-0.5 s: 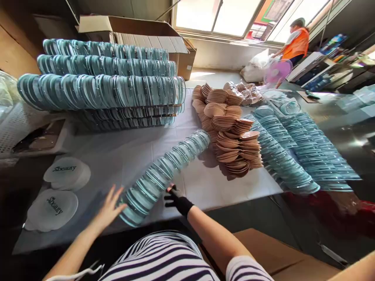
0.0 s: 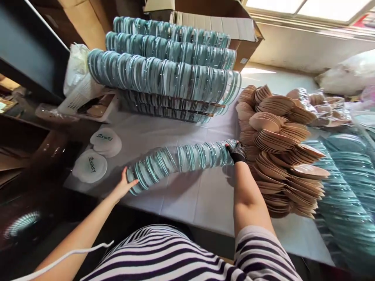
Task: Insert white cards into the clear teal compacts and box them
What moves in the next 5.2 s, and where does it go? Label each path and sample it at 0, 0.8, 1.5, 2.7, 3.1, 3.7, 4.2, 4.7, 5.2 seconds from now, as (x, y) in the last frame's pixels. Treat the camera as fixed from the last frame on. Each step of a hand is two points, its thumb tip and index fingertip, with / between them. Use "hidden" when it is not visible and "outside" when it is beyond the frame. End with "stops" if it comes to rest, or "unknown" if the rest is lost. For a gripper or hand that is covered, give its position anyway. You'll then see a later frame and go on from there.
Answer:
row of clear teal compacts: (180, 160) (172, 171) (159, 168) (171, 169) stops
left hand: (137, 178)/(126, 166) (124, 165)/(121, 154) (124, 160)/(127, 153) (131, 167)/(134, 159) (129, 170)/(133, 157) (132, 166)/(135, 158) (132, 169)/(136, 159) (142, 174)/(146, 163) (141, 173)/(146, 163)
right hand: (227, 143)/(237, 141) (206, 165)/(212, 161) (121, 160)/(125, 158) (132, 159)/(136, 156) unknown

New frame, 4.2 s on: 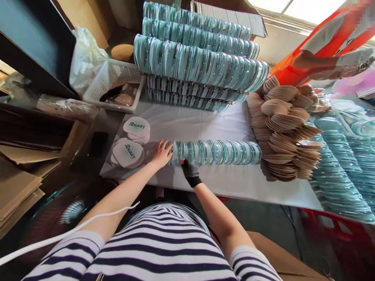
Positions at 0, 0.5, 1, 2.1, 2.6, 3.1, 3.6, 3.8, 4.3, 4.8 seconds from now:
row of clear teal compacts: (211, 152) (210, 150) (208, 151) (208, 151) (206, 150) (200, 153) (196, 153) (195, 153) (183, 149) (193, 152)
left hand: (173, 152)/(174, 144) (182, 156)/(184, 146) (181, 155)/(184, 146) (191, 158)/(193, 147) (186, 156)/(189, 146) (183, 155)/(185, 143) (189, 162)/(194, 149) (190, 160)/(194, 149) (191, 154)/(192, 147) (192, 153)/(194, 148)
right hand: (182, 159)/(181, 159) (183, 144)/(182, 142) (184, 168)/(183, 168) (195, 166)/(194, 165) (222, 148)/(223, 146) (233, 149)/(235, 148) (231, 148)/(233, 148) (213, 146)/(212, 145) (191, 145)/(195, 144) (193, 169)/(192, 169)

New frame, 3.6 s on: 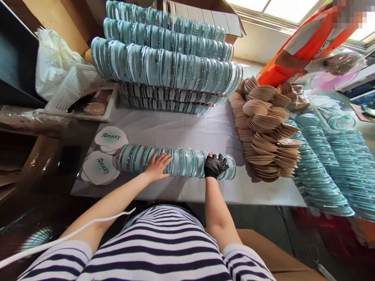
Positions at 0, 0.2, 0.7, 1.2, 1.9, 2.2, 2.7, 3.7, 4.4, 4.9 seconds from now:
row of clear teal compacts: (176, 162) (175, 163) (156, 159) (171, 160) (171, 162) (172, 162) (169, 163) (169, 161) (165, 162) (165, 163)
left hand: (168, 173)/(173, 159) (169, 171)/(173, 158) (170, 164)/(171, 156) (170, 163)/(172, 157) (181, 167)/(185, 156) (181, 167)/(185, 156) (183, 168)/(186, 155) (193, 170)/(196, 157) (203, 172)/(206, 157) (204, 171)/(207, 157)
right hand: (210, 155)/(213, 153) (191, 153)/(192, 152) (168, 155)/(173, 153) (174, 179)/(173, 179) (184, 153)/(184, 151) (187, 166)/(186, 166) (193, 169)/(192, 170) (194, 183)/(193, 182) (207, 160)/(205, 159) (206, 179)/(205, 180)

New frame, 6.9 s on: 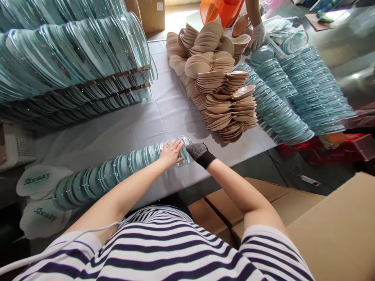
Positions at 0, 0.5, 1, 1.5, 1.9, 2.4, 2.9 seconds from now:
row of clear teal compacts: (123, 171) (127, 168) (155, 158) stops
small stack of round white cards: (43, 216) (43, 216) (43, 216) (43, 214) (51, 224) (83, 212) (82, 207)
left hand: (183, 158)/(184, 143) (184, 157)/(184, 142) (76, 196)/(65, 187) (50, 222)/(45, 213) (36, 237)/(24, 225) (83, 217)/(84, 202) (82, 214)/(85, 204)
right hand: (189, 149)/(189, 151) (192, 170)/(192, 170) (128, 195)/(128, 195) (44, 224)/(48, 228) (70, 216)/(70, 216) (81, 219)/(81, 206) (86, 207)/(91, 199)

